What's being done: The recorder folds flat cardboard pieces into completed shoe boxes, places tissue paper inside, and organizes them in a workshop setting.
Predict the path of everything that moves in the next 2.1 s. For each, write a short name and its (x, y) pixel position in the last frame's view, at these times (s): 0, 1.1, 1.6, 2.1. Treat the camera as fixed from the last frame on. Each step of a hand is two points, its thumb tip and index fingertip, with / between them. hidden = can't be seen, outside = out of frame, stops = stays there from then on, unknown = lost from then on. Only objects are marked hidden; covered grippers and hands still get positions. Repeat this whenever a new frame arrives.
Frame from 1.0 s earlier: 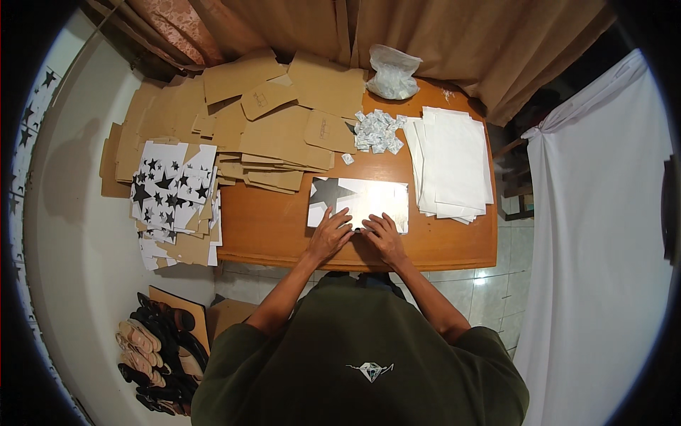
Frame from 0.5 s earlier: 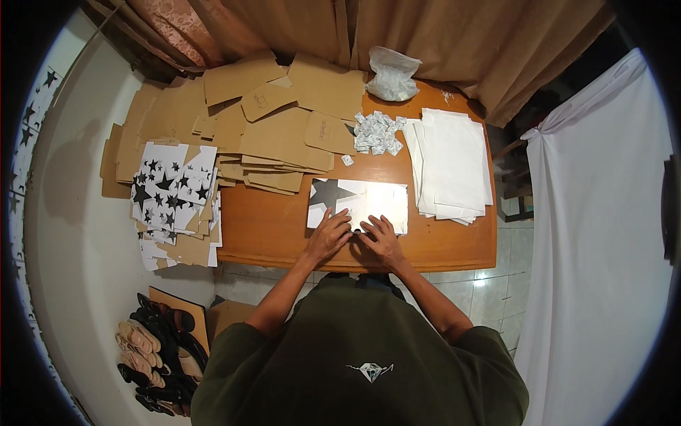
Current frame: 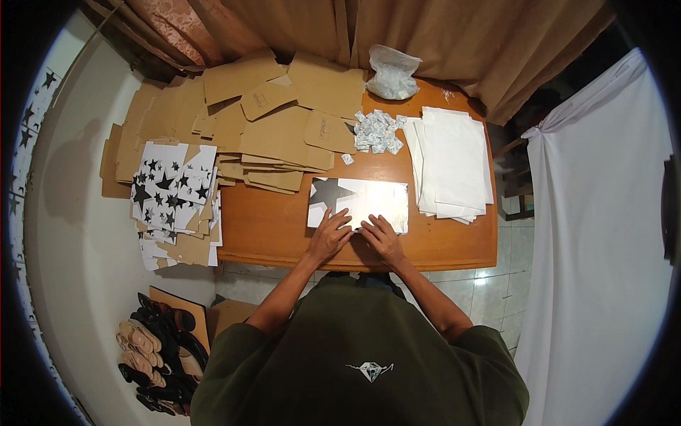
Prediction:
left hand: (350, 234)/(349, 230) (351, 232)/(349, 228) (363, 239)/(356, 233) (403, 254)/(362, 243)
right hand: (368, 241)/(361, 229) (366, 231)/(367, 225) (393, 200)/(394, 187) (396, 207)/(395, 178)

